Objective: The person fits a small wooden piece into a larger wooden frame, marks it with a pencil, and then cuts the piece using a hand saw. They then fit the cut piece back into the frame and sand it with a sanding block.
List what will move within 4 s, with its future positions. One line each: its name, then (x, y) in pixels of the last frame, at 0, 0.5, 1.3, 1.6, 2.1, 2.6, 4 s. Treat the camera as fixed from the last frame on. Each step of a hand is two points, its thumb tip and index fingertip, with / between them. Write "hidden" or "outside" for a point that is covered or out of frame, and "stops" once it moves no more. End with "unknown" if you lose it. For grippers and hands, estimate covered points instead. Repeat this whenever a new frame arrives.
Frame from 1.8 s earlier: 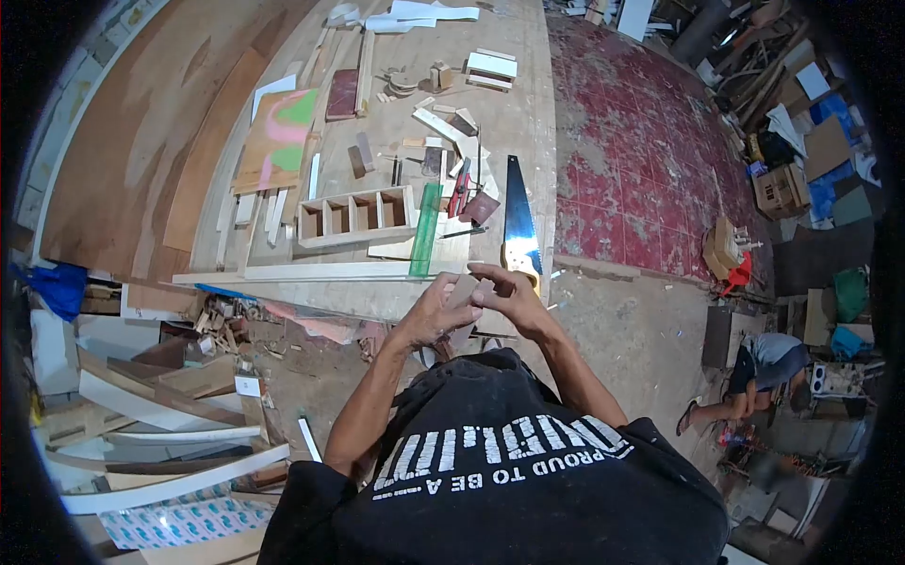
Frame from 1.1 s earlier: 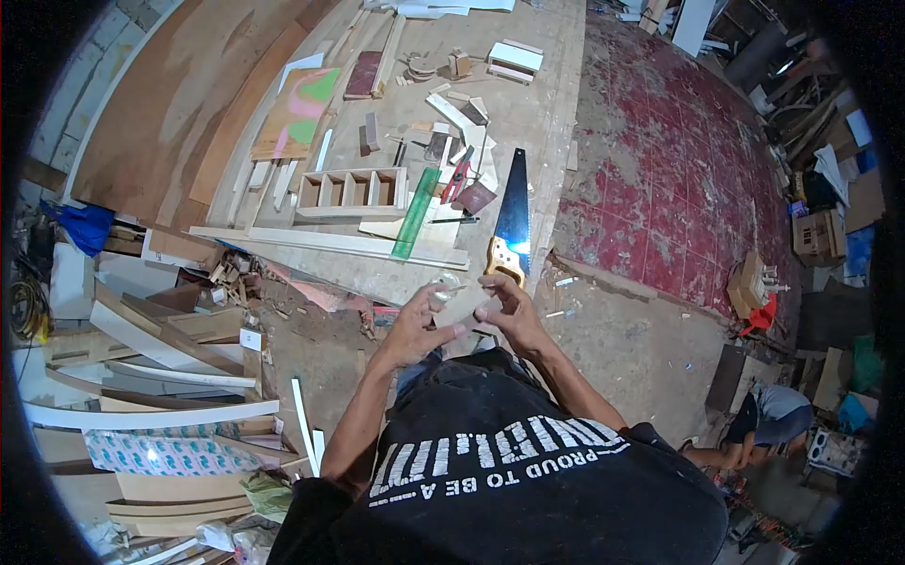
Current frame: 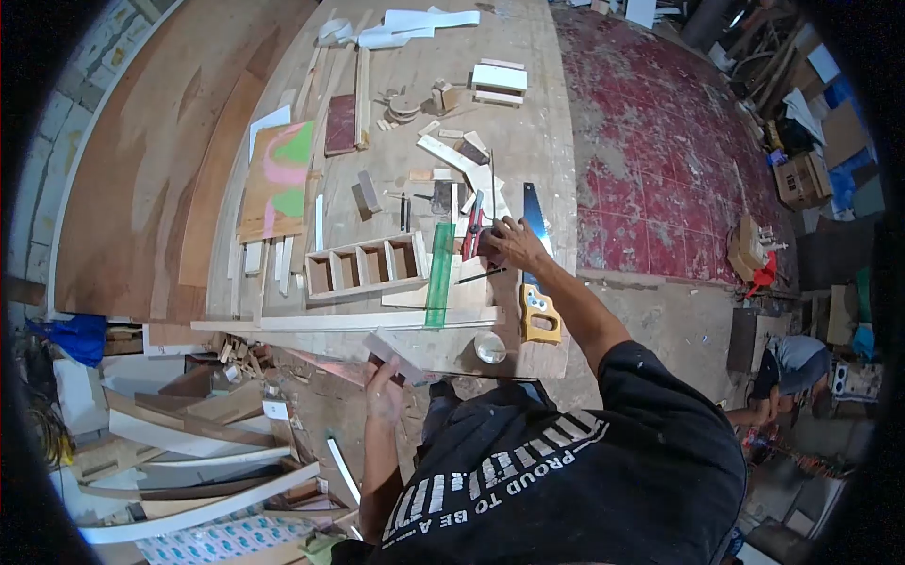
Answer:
small wooden drawer box: (392, 359) (438, 323) (423, 323) (430, 328) (425, 347) (439, 347) (440, 342)
maroon sandpaper piece: (489, 243) (545, 279) (533, 305) (534, 302) (537, 291) stops
left hand: (394, 361)/(387, 337) (439, 328)/(435, 305) (427, 327)/(421, 303) (433, 333)/(427, 311) (428, 350)/(423, 327) (438, 357)/(435, 327) (422, 352)/(435, 319)
right hand: (501, 253)/(489, 237) (542, 294)/(552, 276) (546, 316)/(546, 302) (545, 320)/(550, 305) (536, 307)/(541, 297) (536, 311)/(539, 293) (537, 321)/(528, 289)

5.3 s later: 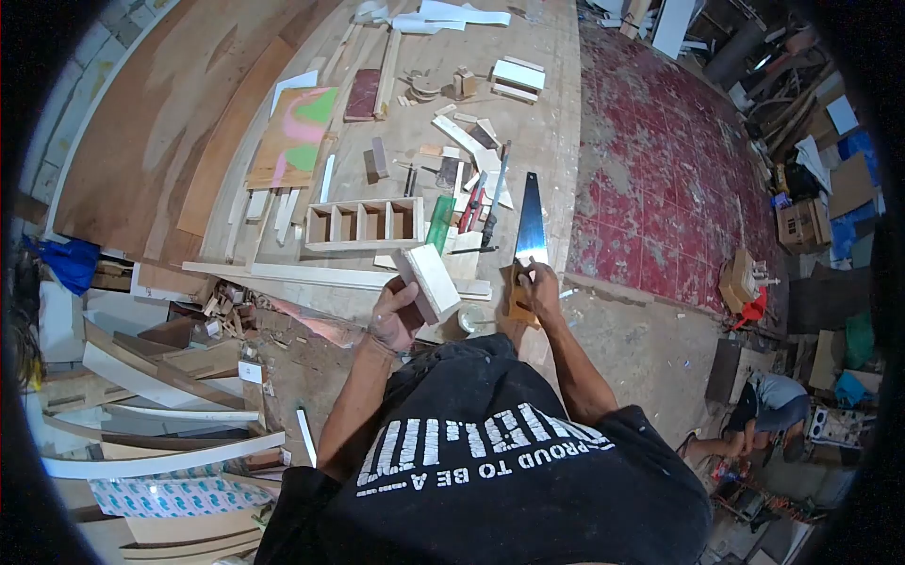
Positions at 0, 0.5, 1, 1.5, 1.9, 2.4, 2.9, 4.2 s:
small wooden drawer box: (427, 282) (443, 272) (456, 275) (455, 263) (459, 250) (455, 254) (464, 263) (456, 278)
maroon sandpaper piece: (526, 268) (459, 265) (469, 236) (470, 248) (472, 221) (474, 241) (475, 205) (470, 232)
left hand: (411, 286)/(425, 266) (447, 279)/(451, 254) (460, 279)/(465, 257) (458, 268)/(466, 251) (462, 251)/(471, 238) (462, 254)/(471, 240) (476, 272)/(474, 238) (460, 267)/(461, 242)
right hand: (523, 274)/(528, 258) (463, 284)/(462, 264) (472, 258)/(471, 242) (475, 271)/(475, 252) (475, 243)/(474, 225) (478, 265)/(477, 247) (481, 221)/(475, 213) (479, 264)/(475, 242)

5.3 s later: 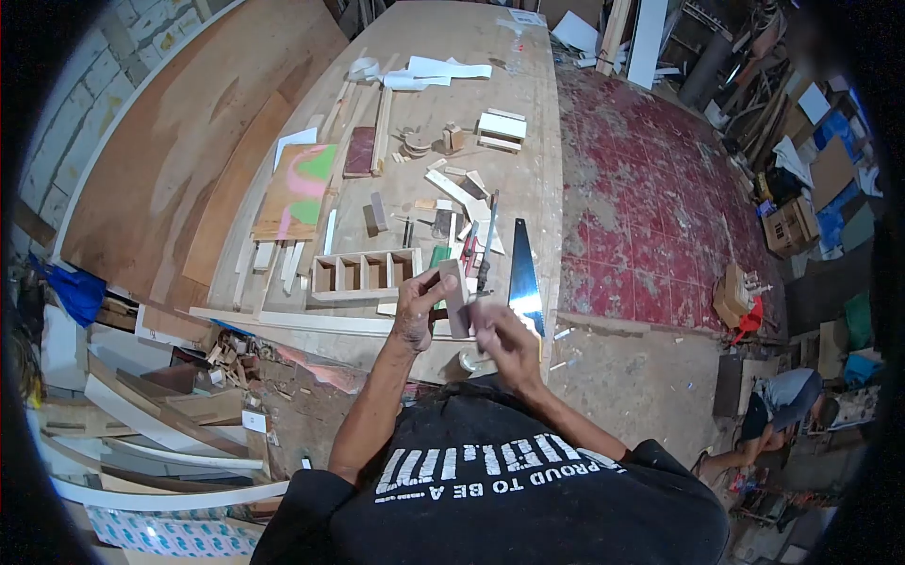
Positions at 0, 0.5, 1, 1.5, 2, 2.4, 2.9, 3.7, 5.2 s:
maroon sandpaper piece: (477, 314) (468, 311) (470, 259) (488, 267) (467, 265) (531, 294) (514, 308) hidden hidden
left hand: (453, 280)/(462, 271) (456, 271)/(466, 270) (460, 275)/(471, 267) (430, 264)/(462, 260) (435, 271)/(467, 265) (416, 273)/(448, 268) (407, 287)/(433, 274) (445, 299)/(439, 287) (449, 303)/(441, 275)
right hand: (479, 336)/(478, 313) (482, 326)/(484, 302) (472, 287)/(478, 263) (492, 287)/(495, 259) (470, 306)/(462, 273) (521, 297)/(529, 282) (502, 307)/(511, 295) (476, 306)/(480, 286) (455, 329)/(455, 301)

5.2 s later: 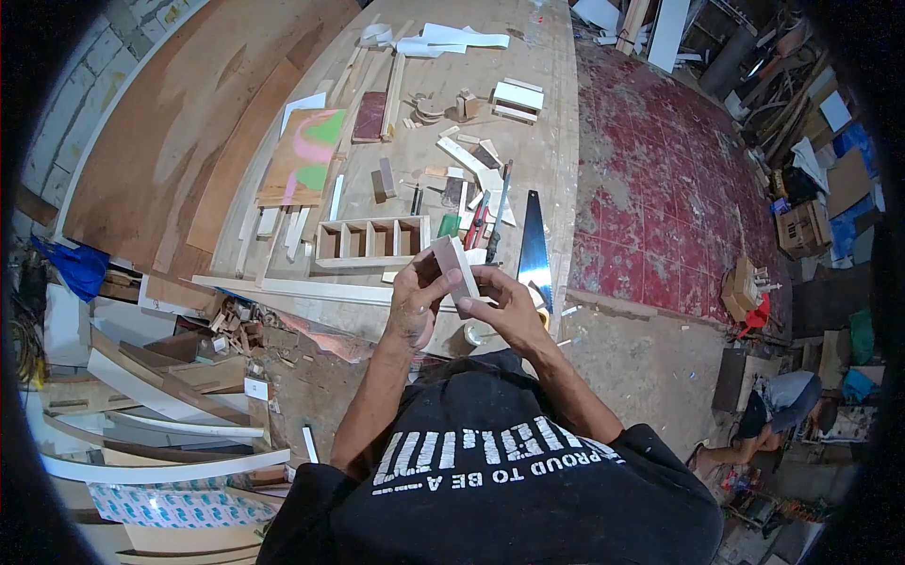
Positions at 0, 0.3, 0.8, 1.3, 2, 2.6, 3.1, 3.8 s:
small wooden drawer box: (448, 271) (451, 276) (452, 282) (454, 277) (455, 285) (452, 272) (450, 273) (472, 276)
left hand: (457, 275)/(450, 245) (444, 258)/(449, 244) (445, 250)/(452, 256) (458, 274)/(460, 268) (468, 298)/(452, 275) (454, 292)/(428, 251) (451, 306)/(419, 254) (448, 315)/(434, 277)
right hand: (462, 303)/(463, 272) (462, 305)/(461, 278) (460, 310)/(459, 285) (467, 301)/(460, 285) (490, 258)/(481, 263) (460, 286)/(462, 268) (472, 285)/(470, 260) (492, 286)/(475, 256)

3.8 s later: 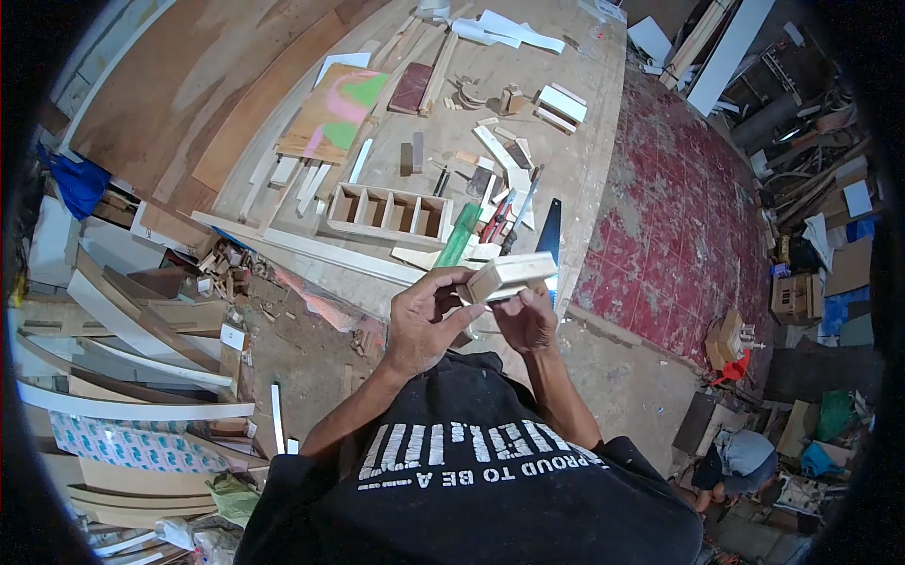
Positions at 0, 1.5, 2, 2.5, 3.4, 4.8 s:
small wooden drawer box: (508, 277) (502, 311) (476, 296) (455, 296) (421, 283) (442, 216)
left hand: (479, 312)/(471, 270) (461, 322)/(466, 286) (469, 321)/(466, 273) (443, 306)/(443, 280) (407, 286)/(410, 269) (305, 285)/(319, 290)
right hand: (525, 291)/(510, 257) (500, 316)/(499, 296) (482, 304)/(488, 274) (468, 324)/(471, 291) (433, 305)/(444, 270) (438, 208)/(454, 216)

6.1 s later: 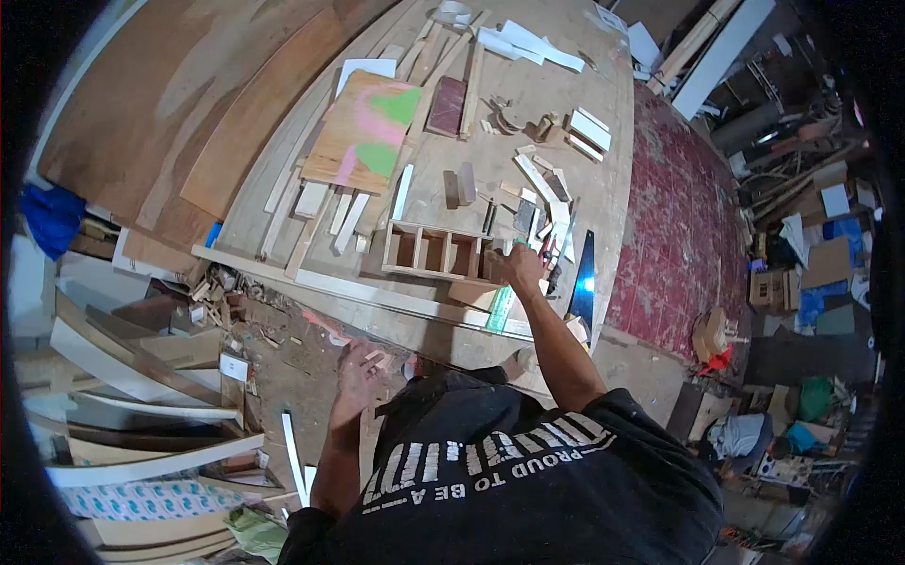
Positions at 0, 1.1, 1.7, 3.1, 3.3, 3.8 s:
small wooden drawer box: (498, 263) (514, 254) (514, 254) hidden hidden hidden
small wooden drawer box: (460, 185) (462, 183) (499, 248) (489, 260) stops
left hand: (360, 342)/(364, 338) (468, 186)/(448, 181) (490, 259)/(489, 238) (399, 317)/(386, 301) (400, 318)/(387, 301) (434, 311)/(421, 285)
right hand: (491, 253)/(514, 257) (595, 395)/(599, 404) (524, 257)/(538, 233) (486, 257)/(497, 256) (483, 256)/(494, 254) (493, 261)/(509, 254)

